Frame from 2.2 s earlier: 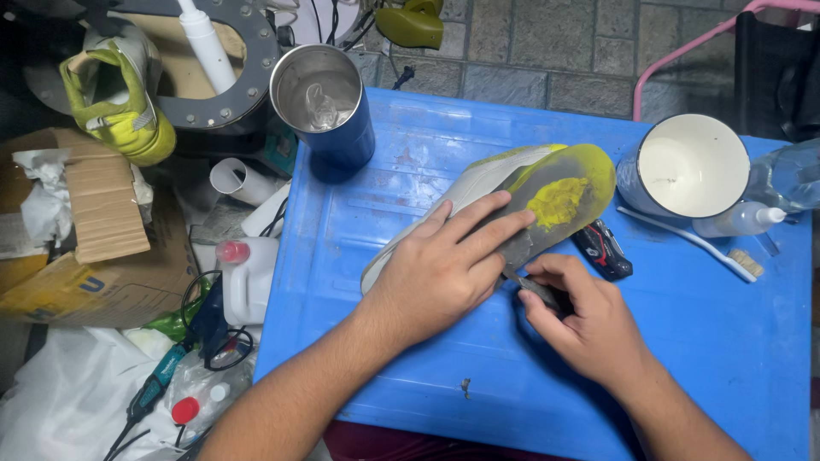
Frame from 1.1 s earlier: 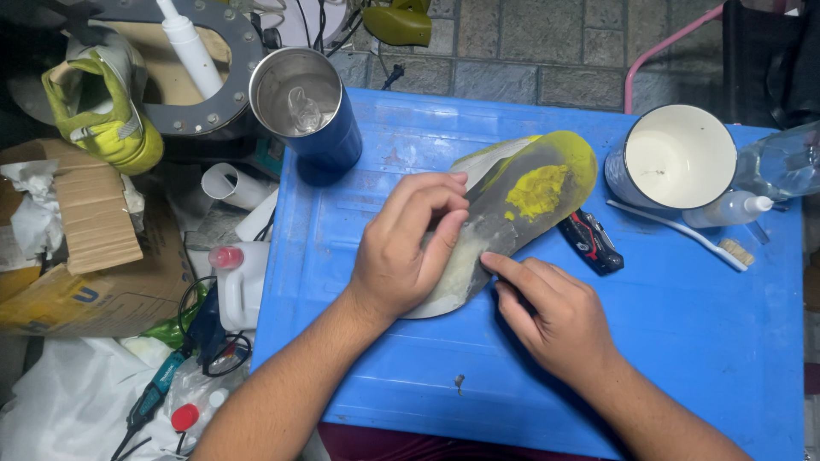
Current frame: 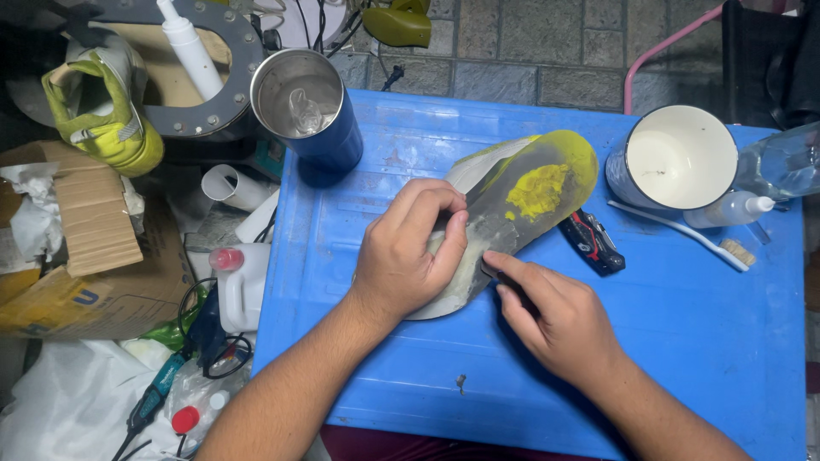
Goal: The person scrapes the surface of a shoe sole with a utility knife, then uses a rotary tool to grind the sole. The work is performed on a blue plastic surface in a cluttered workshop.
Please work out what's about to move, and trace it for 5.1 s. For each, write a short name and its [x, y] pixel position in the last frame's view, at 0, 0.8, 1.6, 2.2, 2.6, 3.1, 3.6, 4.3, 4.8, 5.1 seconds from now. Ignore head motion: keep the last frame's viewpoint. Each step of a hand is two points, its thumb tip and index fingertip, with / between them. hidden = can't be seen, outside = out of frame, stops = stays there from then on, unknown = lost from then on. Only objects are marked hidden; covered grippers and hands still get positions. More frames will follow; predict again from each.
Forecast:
shoe with worn gray and yellow sole: [483, 223] [483, 225] [482, 225] [478, 226] [470, 225] [476, 225] [481, 225] [485, 225] [502, 239] [499, 239]
slim dark utility knife: [512, 287] [515, 288] [509, 291] [506, 285] [505, 277] [520, 281] [513, 282] [537, 274] [564, 275] [554, 274]
left hand: [459, 215]/[457, 205] [460, 216]/[458, 206] [462, 221]/[461, 211] [458, 214]/[456, 205] [477, 210]/[445, 208] [469, 225]/[446, 208] [468, 221]/[443, 210] [468, 218]/[441, 215] [487, 242]/[552, 197] [484, 228]/[530, 203]
right hand: [500, 293]/[490, 255] [497, 291]/[491, 260] [498, 293]/[488, 256] [492, 284]/[486, 253] [489, 278]/[486, 247] [505, 286]/[502, 248] [499, 290]/[496, 253] [520, 279]/[514, 248] [553, 284]/[548, 260] [537, 280]/[533, 249]

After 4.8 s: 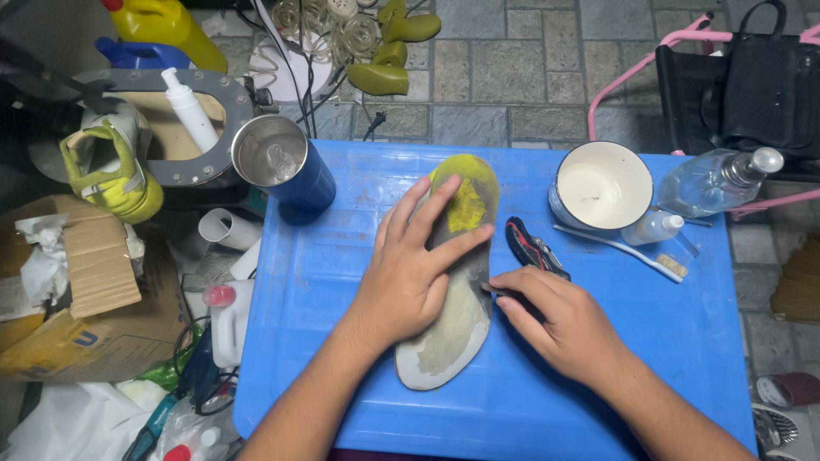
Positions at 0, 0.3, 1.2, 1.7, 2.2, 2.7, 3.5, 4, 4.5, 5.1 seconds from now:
slim dark utility knife: [512, 298] [502, 298] [505, 297] [505, 295] [506, 296] [507, 290] [507, 294] [515, 278] [551, 285] [559, 278]
left hand: [438, 273]/[485, 232] [435, 261]/[471, 237] [436, 260]/[462, 223] [438, 260]/[462, 225] [438, 259]/[462, 222] [439, 259]/[461, 222] [440, 260]/[463, 230] [441, 264]/[463, 232] [469, 278]/[450, 250] [491, 299]/[447, 215]
right hand: [504, 307]/[499, 286] [489, 304]/[483, 277] [490, 294]/[478, 272] [495, 302]/[482, 275] [493, 296]/[479, 273] [495, 289]/[482, 266] [498, 295]/[479, 271] [505, 280]/[490, 254] [532, 293]/[529, 273] [545, 282]/[546, 259]

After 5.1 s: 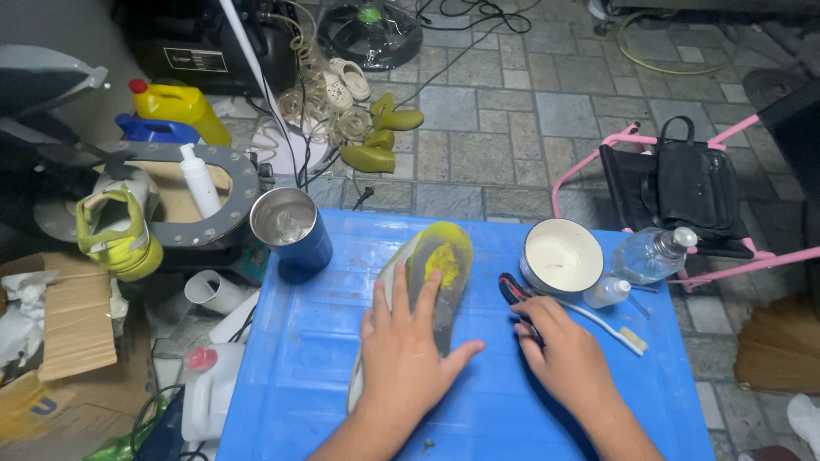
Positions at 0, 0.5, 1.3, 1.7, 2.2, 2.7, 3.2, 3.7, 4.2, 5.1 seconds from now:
shoe with worn gray and yellow sole: [416, 316] [407, 305] stops
slim dark utility knife: [530, 332] [468, 335] [457, 349] [458, 346] [461, 342] [474, 329] [481, 319] [465, 329] [451, 344] [452, 328]
left hand: [470, 351]/[430, 271] [434, 357]/[424, 251] [432, 344]/[424, 248] [435, 347]/[425, 251] [437, 347]/[422, 249] [439, 346]/[424, 246] [440, 344]/[425, 245] [403, 295]/[410, 259] stops
right hand: [518, 336]/[518, 314] [459, 346]/[462, 330] [457, 357]/[432, 326] [455, 353]/[434, 325] [452, 345]/[436, 321] [458, 333]/[442, 311] [467, 323]/[461, 297] [453, 338]/[455, 322] [440, 345]/[431, 319] [441, 329]/[431, 306]

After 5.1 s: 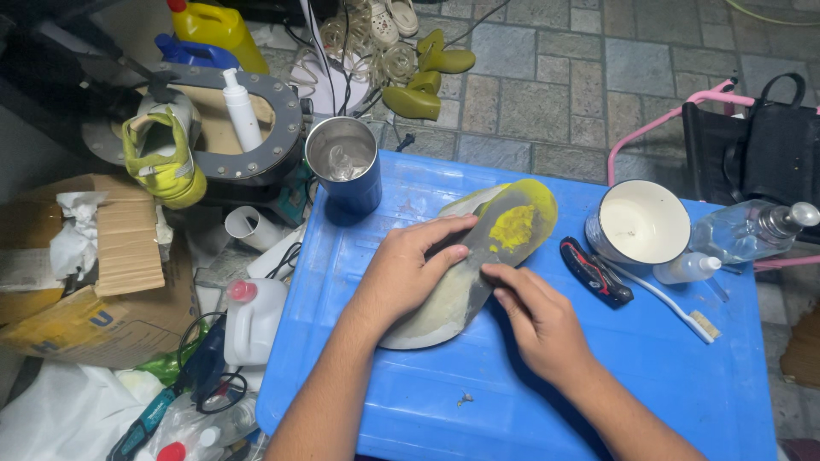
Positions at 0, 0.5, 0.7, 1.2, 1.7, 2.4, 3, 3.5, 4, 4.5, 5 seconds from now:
right hand: [498, 294]/[489, 269] [493, 312]/[482, 280] [495, 315]/[478, 282] [503, 292]/[493, 264] [494, 312]/[482, 279] [494, 307]/[478, 275] [490, 297]/[481, 271] [503, 294]/[492, 265] [492, 305]/[486, 273] [491, 302]/[482, 274] [506, 290]/[497, 265]

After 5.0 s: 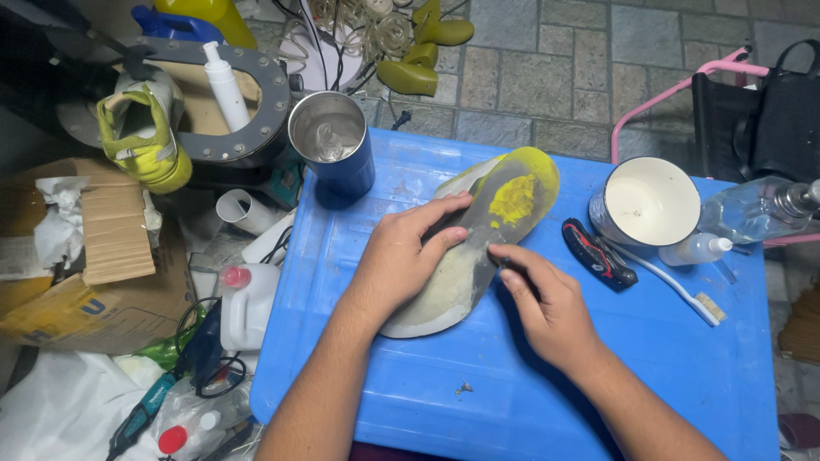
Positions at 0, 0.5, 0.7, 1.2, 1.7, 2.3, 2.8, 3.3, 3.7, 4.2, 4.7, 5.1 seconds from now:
slim dark utility knife: [519, 274] [509, 282] [506, 284] [504, 289] [508, 284] [525, 275] [515, 284] [517, 281] [516, 279] [516, 286] [524, 275] [517, 280]
right hand: [505, 275]/[496, 249] [494, 289]/[489, 258] [493, 290]/[487, 261] [494, 291]/[482, 260] [495, 283]/[487, 258] [509, 281]/[501, 255] [506, 288]/[491, 258] [504, 288]/[490, 261] [506, 288]/[493, 260] [507, 291]/[489, 262] [512, 280]/[497, 254] [508, 286]/[496, 258]

